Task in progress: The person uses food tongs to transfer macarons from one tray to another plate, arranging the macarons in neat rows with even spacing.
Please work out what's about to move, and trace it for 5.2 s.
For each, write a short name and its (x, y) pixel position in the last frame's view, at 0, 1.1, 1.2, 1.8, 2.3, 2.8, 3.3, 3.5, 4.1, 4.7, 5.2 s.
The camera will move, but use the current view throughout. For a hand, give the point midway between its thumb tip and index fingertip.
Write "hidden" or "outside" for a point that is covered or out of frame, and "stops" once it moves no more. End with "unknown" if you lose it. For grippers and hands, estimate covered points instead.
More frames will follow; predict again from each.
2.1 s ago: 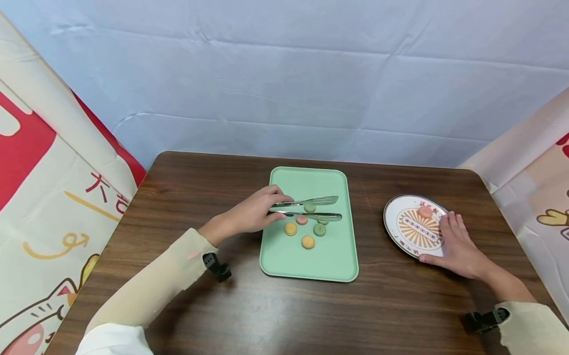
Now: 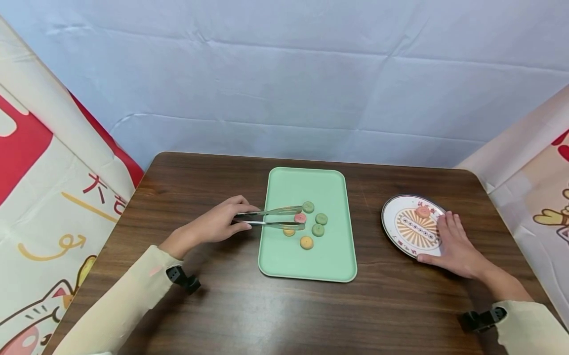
yellow macaron: (289, 230) (289, 230) (289, 230) (289, 230) (289, 228) (289, 228) (288, 227) (289, 226) (290, 219) (290, 213) (291, 208)

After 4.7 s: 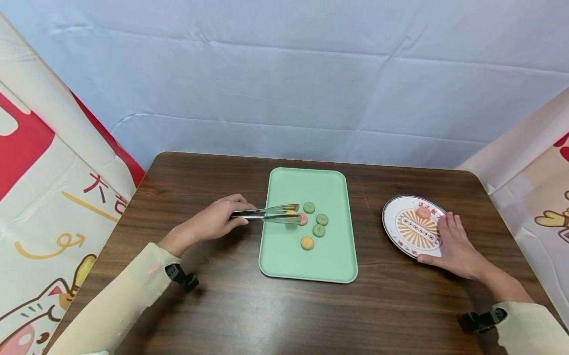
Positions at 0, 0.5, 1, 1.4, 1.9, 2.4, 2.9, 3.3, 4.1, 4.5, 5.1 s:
metal food tongs: (253, 214) (254, 210) (256, 205) (261, 200) (267, 198) (272, 195) (274, 194) (279, 193) (286, 192) (290, 192) (295, 192)
yellow macaron: (291, 213) (291, 209) (294, 203) (298, 199) (304, 197) (310, 193) (312, 193) (317, 192) (323, 191) (327, 191) (332, 191)
left hand: (259, 216) (260, 212) (262, 207) (267, 203) (272, 200) (278, 197) (280, 195) (284, 194) (292, 193) (296, 193) (301, 192)

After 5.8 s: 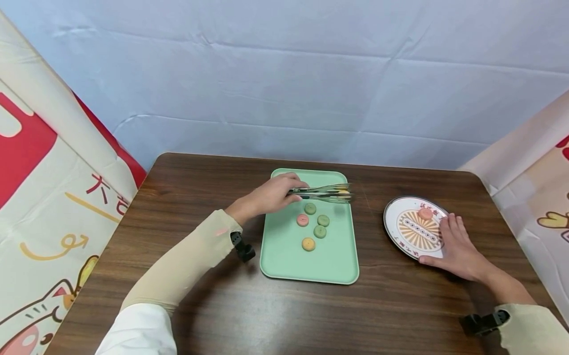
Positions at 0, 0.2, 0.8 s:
metal food tongs: (307, 193) (313, 193) (323, 194)
yellow macaron: (343, 193) (350, 193) (359, 195)
left hand: (313, 193) (318, 194) (328, 194)

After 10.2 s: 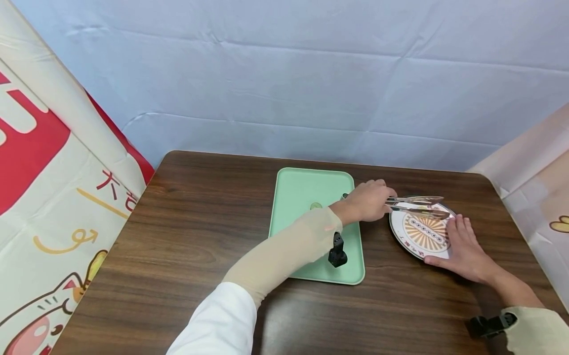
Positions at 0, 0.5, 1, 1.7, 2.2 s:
metal food tongs: (399, 204) (394, 204) (390, 205) (385, 205) (380, 206)
left hand: (401, 203) (396, 203) (393, 204) (388, 204) (383, 206)

